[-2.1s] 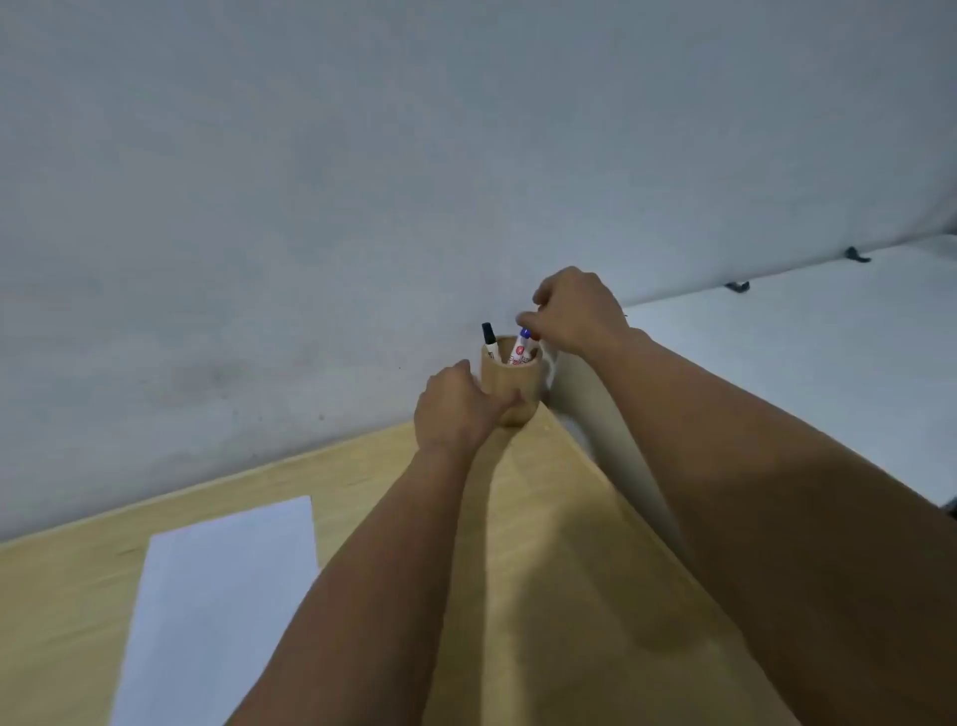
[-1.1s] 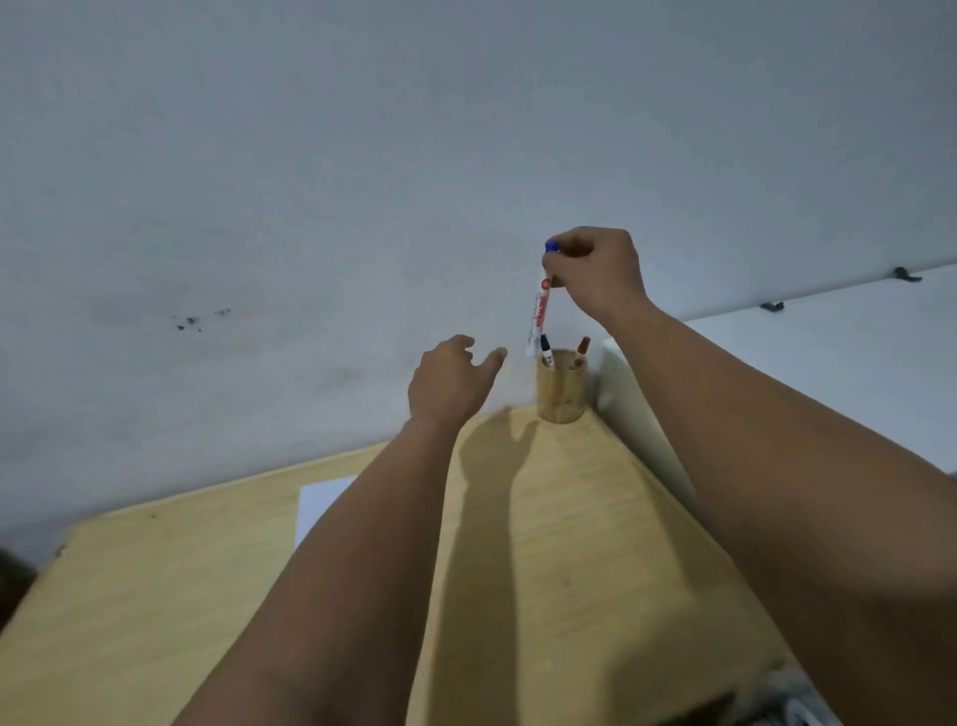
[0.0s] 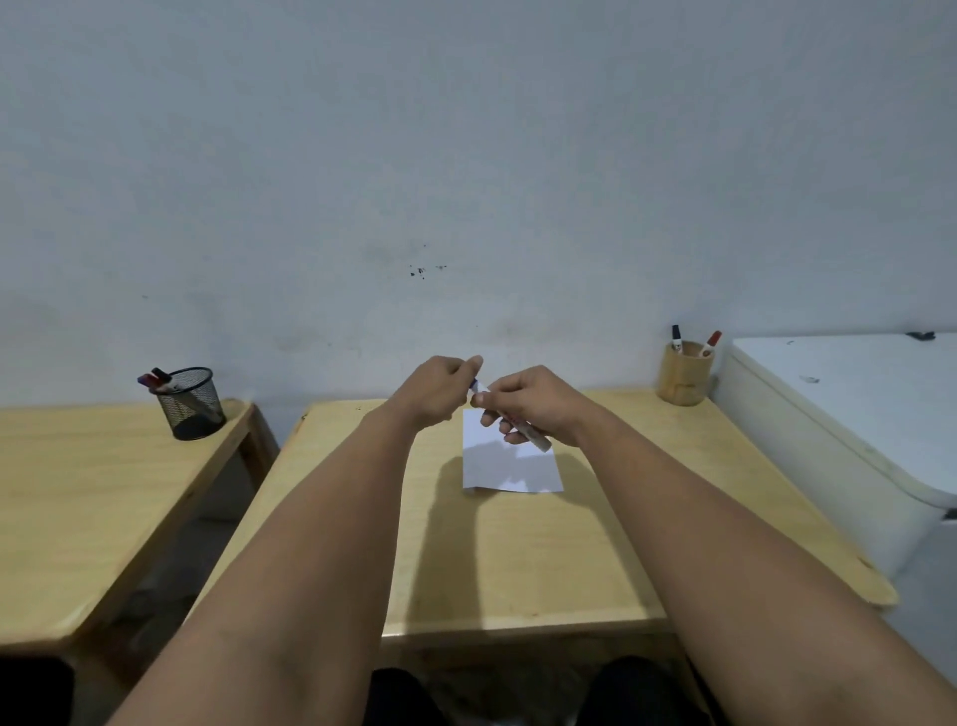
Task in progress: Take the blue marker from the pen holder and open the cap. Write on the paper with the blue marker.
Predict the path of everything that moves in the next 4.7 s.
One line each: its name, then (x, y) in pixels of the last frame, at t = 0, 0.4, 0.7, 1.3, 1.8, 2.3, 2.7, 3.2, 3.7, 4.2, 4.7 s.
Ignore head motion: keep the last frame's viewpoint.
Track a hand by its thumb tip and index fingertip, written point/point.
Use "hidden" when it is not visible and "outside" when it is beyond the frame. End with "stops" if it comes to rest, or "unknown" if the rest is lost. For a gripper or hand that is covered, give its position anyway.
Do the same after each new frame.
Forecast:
blue marker: (513, 419) (505, 394) (529, 362) (507, 446) (520, 426) (498, 392) (503, 402) (498, 404) (497, 402) (500, 396) (480, 381)
blue marker cap: hidden hidden hidden (435, 424) (435, 424) (435, 424) (435, 424) (435, 424) (435, 424) (435, 424) (450, 398)
left hand: (474, 357)/(473, 396) (440, 382)/(423, 400) (435, 422)/(428, 425) (480, 460)/(473, 447) (483, 479)/(474, 443) (486, 483)/(474, 441) (491, 482)/(458, 440) (492, 486)/(459, 438) (492, 486)/(458, 439) (445, 427)/(429, 404) (436, 410)/(438, 403)
right hand: (478, 402)/(482, 414) (501, 394)/(497, 388) (532, 377)/(523, 370) (483, 455)/(502, 427) (498, 418)/(506, 412) (476, 389)/(474, 401) (480, 401)/(485, 415) (476, 405)/(479, 418) (476, 409)/(479, 422) (469, 386)/(480, 405) (492, 374)/(474, 360)

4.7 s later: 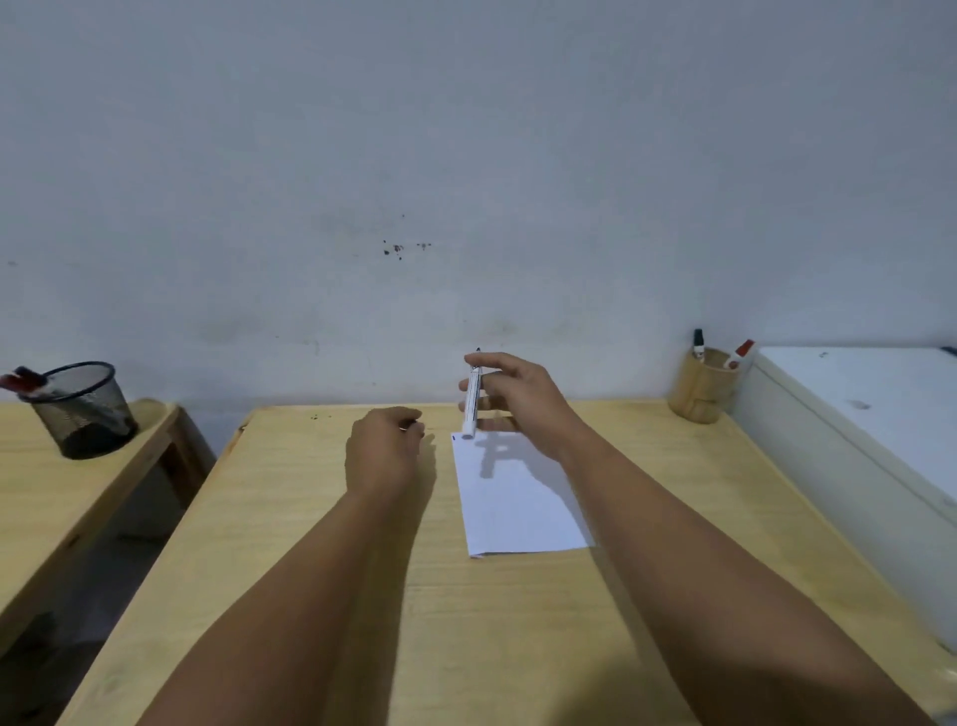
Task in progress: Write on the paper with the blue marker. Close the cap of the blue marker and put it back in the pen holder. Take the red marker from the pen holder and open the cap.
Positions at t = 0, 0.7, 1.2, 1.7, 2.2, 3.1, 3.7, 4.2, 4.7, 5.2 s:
blue marker: (473, 397) (518, 414) (593, 443) (768, 299) (712, 350) stops
blue marker cap: (433, 416) (472, 364) (572, 388) (791, 261) (712, 336) stops
red marker: (736, 358) (736, 358) (736, 358) (736, 358) (730, 353) (733, 303) (509, 453) (517, 410) (544, 385) (513, 395)
red marker cap: (745, 347) (745, 347) (745, 347) (745, 347) (746, 341) (768, 249) hidden hidden hidden hidden
left hand: (413, 427)/(416, 418) (466, 360)/(467, 354) (570, 374)/(571, 373) (727, 385)/(678, 349) (731, 391)/(707, 362) (649, 335)/(624, 329) (457, 372)/(452, 423) (406, 380)/(386, 406) (420, 440)/(413, 441) (488, 509)/(447, 473)
right hand: (488, 386)/(464, 368) (515, 415)/(507, 401) (585, 423)/(574, 400) (769, 292)/(783, 283) (726, 346)/(731, 332) (748, 260)/(744, 262) (473, 428)/(462, 426) (509, 402)/(515, 401) (519, 367)/(518, 384) (486, 390)/(478, 401)

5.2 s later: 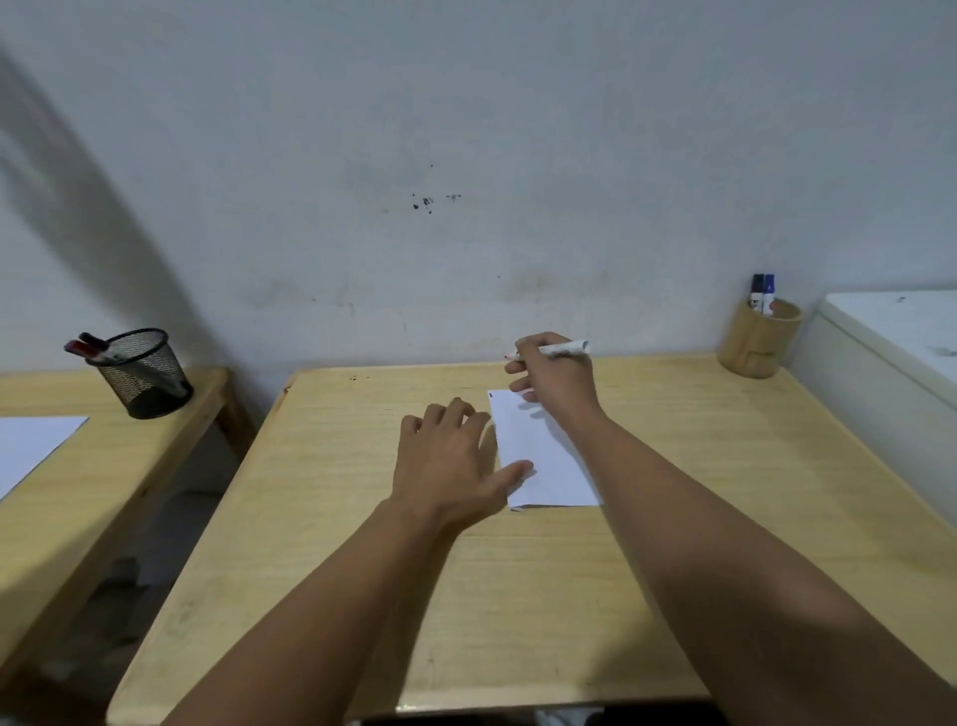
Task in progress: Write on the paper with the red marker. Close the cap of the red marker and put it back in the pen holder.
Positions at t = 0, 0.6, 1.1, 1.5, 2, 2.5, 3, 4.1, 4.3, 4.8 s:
red marker: (550, 350) (533, 373) (529, 378) (528, 376) (547, 355) (562, 370) (637, 386) (850, 260) (812, 270) (802, 284)
red marker cap: hidden (457, 404) (457, 404) (457, 404) (457, 404) (485, 359) (584, 312) (866, 210) (837, 225) (817, 253)
left hand: (527, 462)/(485, 429) (523, 477)/(455, 416) (523, 479)/(456, 418) (522, 480)/(455, 419) (465, 406)/(451, 378) (475, 352)/(484, 352) (568, 302)/(577, 302) (763, 308)/(733, 289) (800, 340)/(752, 303) (794, 344)/(753, 302)
right hand: (522, 345)/(514, 357) (503, 374)/(511, 393) (502, 380)/(507, 399) (501, 387)/(509, 402) (498, 343)/(516, 370) (577, 347)/(554, 333) (612, 369)/(623, 345) (843, 244)/(845, 235) (809, 251)/(817, 245) (753, 274)/(763, 273)

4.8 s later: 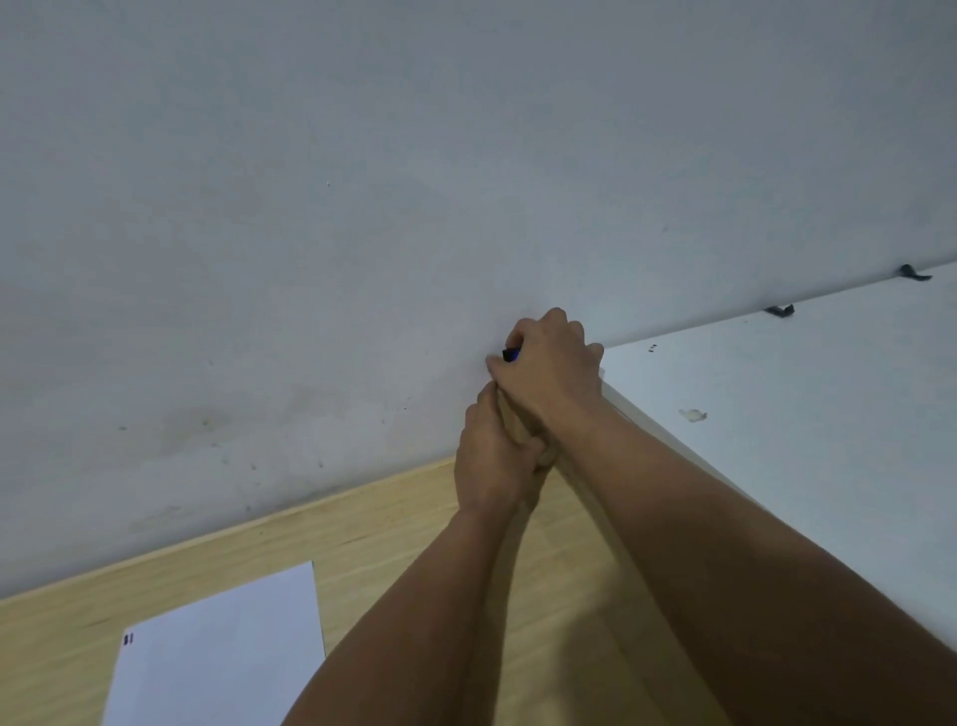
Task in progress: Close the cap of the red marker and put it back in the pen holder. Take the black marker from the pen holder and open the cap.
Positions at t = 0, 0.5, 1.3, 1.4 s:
red marker: (541, 362) (534, 381) stops
red marker cap: (544, 325) (532, 361) stops
black marker: (507, 358) (520, 355) (129, 715) outside
black marker cap: (507, 355) (522, 315) outside outside
left hand: (555, 431)/(507, 383) (546, 423)/(480, 365) outside outside
right hand: (495, 353)/(510, 347) (513, 325)/(518, 318) outside outside

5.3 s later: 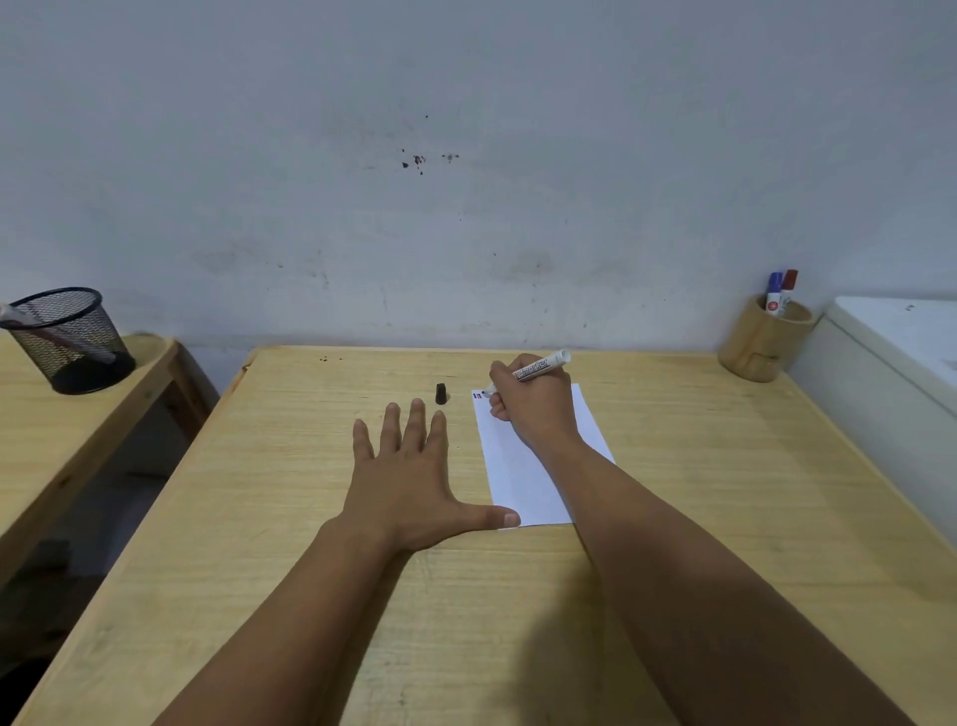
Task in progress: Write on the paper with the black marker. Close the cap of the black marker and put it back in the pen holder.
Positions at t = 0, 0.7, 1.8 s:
black marker: (528, 371) (528, 358) (644, 361)
black marker cap: (441, 394) (434, 380) (607, 324)
left hand: (514, 512)/(437, 405) (440, 386)/(448, 389) (613, 300)/(600, 322)
right hand: (496, 372)/(504, 391) (514, 362)/(505, 342) (625, 363)/(623, 341)

